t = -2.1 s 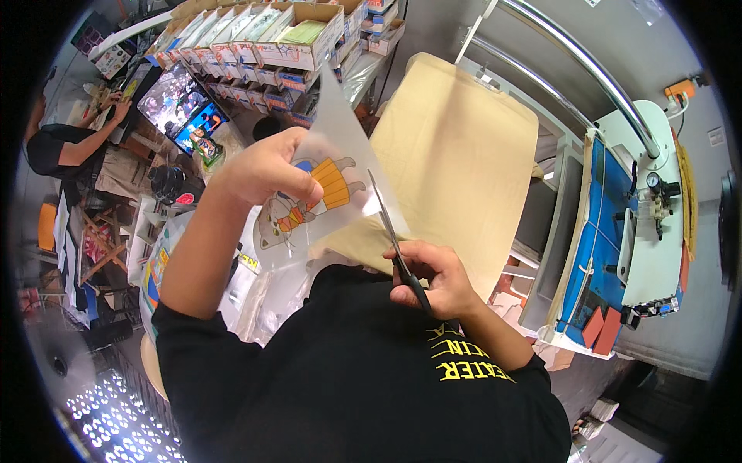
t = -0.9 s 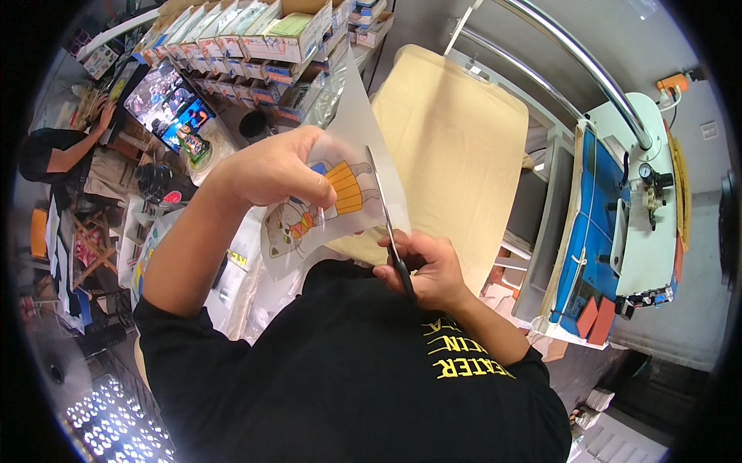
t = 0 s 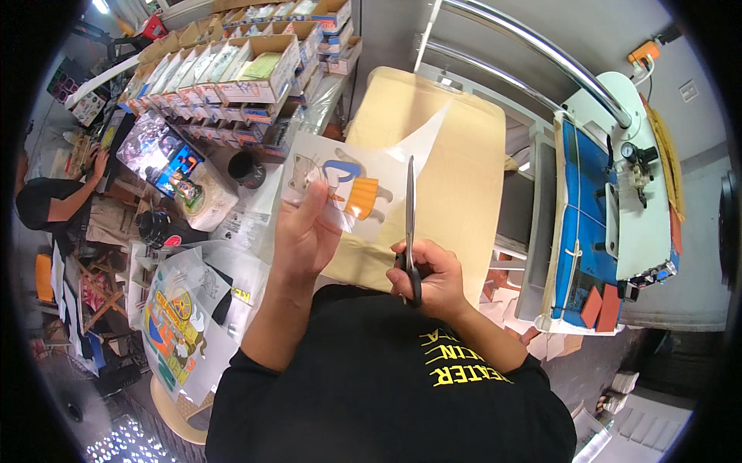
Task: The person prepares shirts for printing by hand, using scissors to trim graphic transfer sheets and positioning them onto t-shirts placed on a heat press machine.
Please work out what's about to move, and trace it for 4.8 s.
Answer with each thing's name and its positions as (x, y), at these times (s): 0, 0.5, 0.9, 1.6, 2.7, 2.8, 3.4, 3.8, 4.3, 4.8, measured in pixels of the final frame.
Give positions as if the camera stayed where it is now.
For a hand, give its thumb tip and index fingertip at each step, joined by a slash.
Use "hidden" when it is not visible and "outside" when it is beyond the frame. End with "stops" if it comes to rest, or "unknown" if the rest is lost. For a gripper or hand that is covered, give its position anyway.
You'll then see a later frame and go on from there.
cat graphic transfer sheet: (342, 185) (337, 152) (332, 159) (319, 185) (319, 275) (343, 255) (392, 144) (394, 148) (397, 161) (302, 217)
black-handled scissors: (409, 237) (401, 251) (398, 252) (383, 245) (387, 221) (424, 212) (440, 248) (431, 237) (433, 231) (356, 242)
left hand: (304, 179)/(319, 151) (330, 133)/(343, 118) (330, 141)/(339, 125) (314, 171)/(320, 149) (321, 267)/(333, 250) (309, 237)/(336, 217) (380, 149)/(397, 130) (384, 154)/(400, 135) (389, 169)/(400, 151) (296, 222)/(304, 204)
right hand: (391, 276)/(396, 252) (386, 297)/(389, 262) (384, 292)/(388, 259) (368, 285)/(371, 257) (354, 265)/(361, 230) (382, 243)/(393, 213) (413, 285)/(427, 247) (405, 277)/(417, 242) (407, 266)/(419, 238) (344, 276)/(348, 258)

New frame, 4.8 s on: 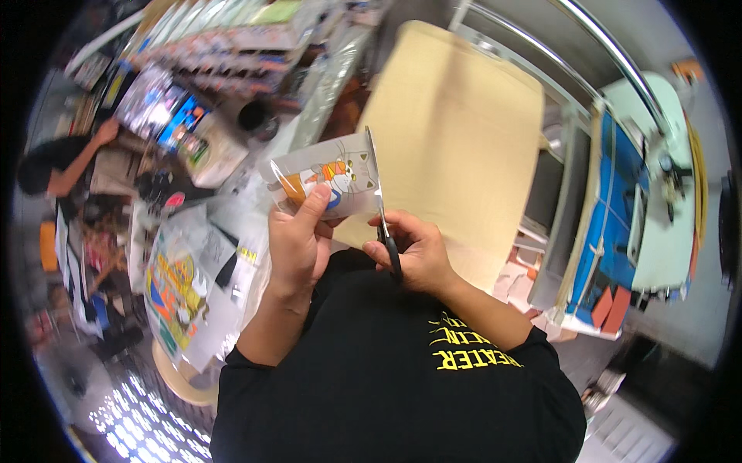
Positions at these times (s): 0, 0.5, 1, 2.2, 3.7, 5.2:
cat graphic transfer sheet: (323, 181) (327, 165) (463, 161) (499, 108) stops
black-handled scissors: (381, 211) (690, 202) hidden hidden hidden hidden
left hand: (316, 187)/(326, 165) (323, 187)/(329, 176) (467, 175)/(470, 175) (477, 118)/(491, 109) (480, 125)/(490, 118) (483, 112)/(491, 107)
right hand: (365, 249)/(371, 227) (680, 205)/(685, 186) (647, 229)/(648, 229) (495, 138)/(507, 124) (535, 147)/(513, 141) (511, 136)/(517, 129)

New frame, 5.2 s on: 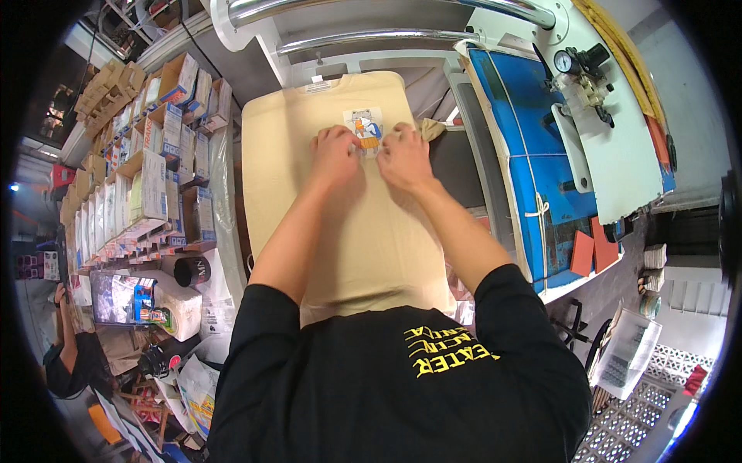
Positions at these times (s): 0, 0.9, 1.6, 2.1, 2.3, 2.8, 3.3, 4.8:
blue and white heat press head: (566, 148) (562, 152) (487, 164) (395, 189) (386, 178) (382, 187) stops
left hand: (348, 150)/(352, 139) (346, 168)/(347, 155) (320, 176)/(318, 161) (270, 329)/(266, 321) (298, 334)/(293, 325) (334, 343)/(333, 341) (345, 348)/(336, 347) (197, 374)/(197, 377)
right hand: (385, 156)/(389, 142) (598, 205)/(609, 210) (521, 254)/(554, 233) (435, 266)/(515, 235) (433, 260)/(509, 235) (426, 277)/(465, 272) (430, 296)/(435, 282) (439, 288)/(446, 270)

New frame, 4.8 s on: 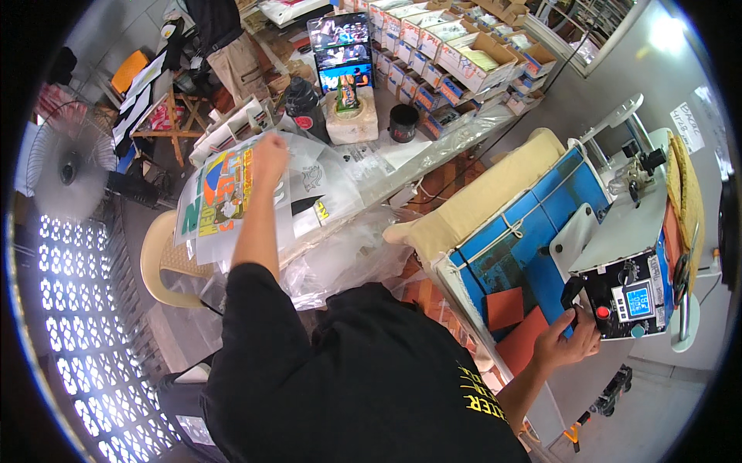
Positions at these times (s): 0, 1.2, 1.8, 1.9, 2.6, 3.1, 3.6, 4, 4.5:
left hand: (295, 147)/(286, 148) (364, 201)/(362, 199) (385, 208)/(388, 210) (390, 202)/(393, 206) (424, 203)/(420, 207) (439, 229)/(431, 227) outside (545, 340)/(544, 325) (478, 88)/(471, 73)
right hand: (573, 310)/(578, 309) (571, 313)/(577, 306) (572, 311)/(578, 305) (572, 311)/(577, 306) (561, 287)/(574, 294) (558, 286)/(571, 292) (559, 285)/(568, 300) (558, 287)/(567, 300) (559, 287)/(565, 308)

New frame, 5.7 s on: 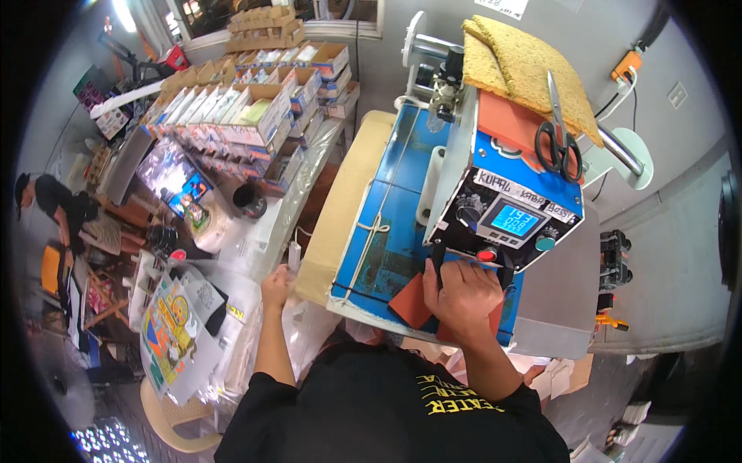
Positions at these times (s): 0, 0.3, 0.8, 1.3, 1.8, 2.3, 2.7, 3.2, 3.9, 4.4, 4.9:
cat graphic transfer sheet: hidden hidden (458, 183) (492, 261) (528, 381) hidden hidden hidden hidden hidden hidden
beige t-shirt: (345, 203) (345, 203) (393, 203) (397, 229) (487, 412) (378, 380) (333, 290) (403, 191) (413, 173) (409, 182) (398, 214)
blue and white heat press head: (452, 197) (486, 206) (566, 240) (591, 240) stops
left hand: (277, 273)/(282, 274) (288, 254)/(298, 265) (333, 142)/(351, 145) (429, 280)/(435, 274) (469, 360)/(489, 345) (300, 322)/(299, 312) (233, 238)/(234, 230) (342, 106)/(339, 103) (412, 150)/(416, 141) (360, 206)/(357, 181) (298, 252)/(303, 253)
right hand: (432, 265)/(450, 281) (483, 283)/(498, 299) (563, 304)/(578, 311) (491, 165)/(474, 167) outside (501, 389)/(503, 383) (530, 333)/(529, 335) (521, 157)/(523, 157) (425, 157)/(436, 146) (453, 225)/(476, 214) (473, 307)/(465, 305)

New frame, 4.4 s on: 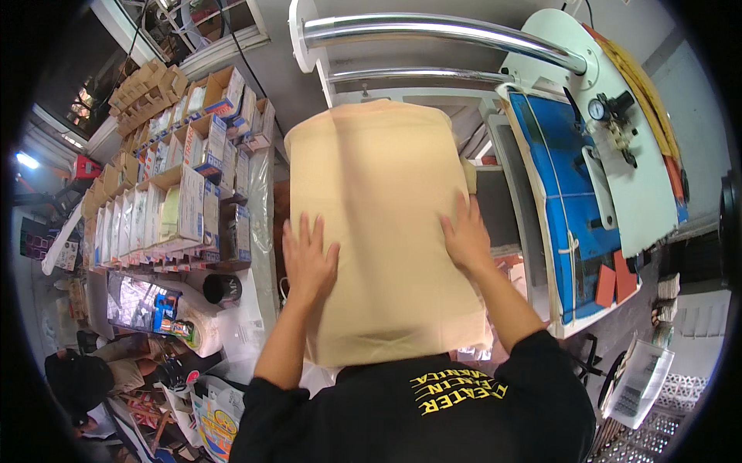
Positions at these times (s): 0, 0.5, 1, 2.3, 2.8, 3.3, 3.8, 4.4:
beige t-shirt: (385, 231) (388, 234) (382, 245) (377, 218) (376, 228) (384, 227) (388, 243) (384, 236)
left hand: (334, 246)/(317, 218) (296, 316)/(301, 312) (287, 322)/(296, 319) (245, 187)/(258, 183) (264, 185)/(271, 179) (290, 230)/(284, 226) (288, 320)/(300, 323) (306, 318)/(308, 319)
right hand: (444, 219)/(463, 194) (494, 286)/(484, 286) (499, 289)/(490, 285) (472, 154)/(469, 153) (485, 162)/(481, 162) (473, 213)/(469, 214) (493, 290)/(485, 287) (501, 281)/(502, 278)

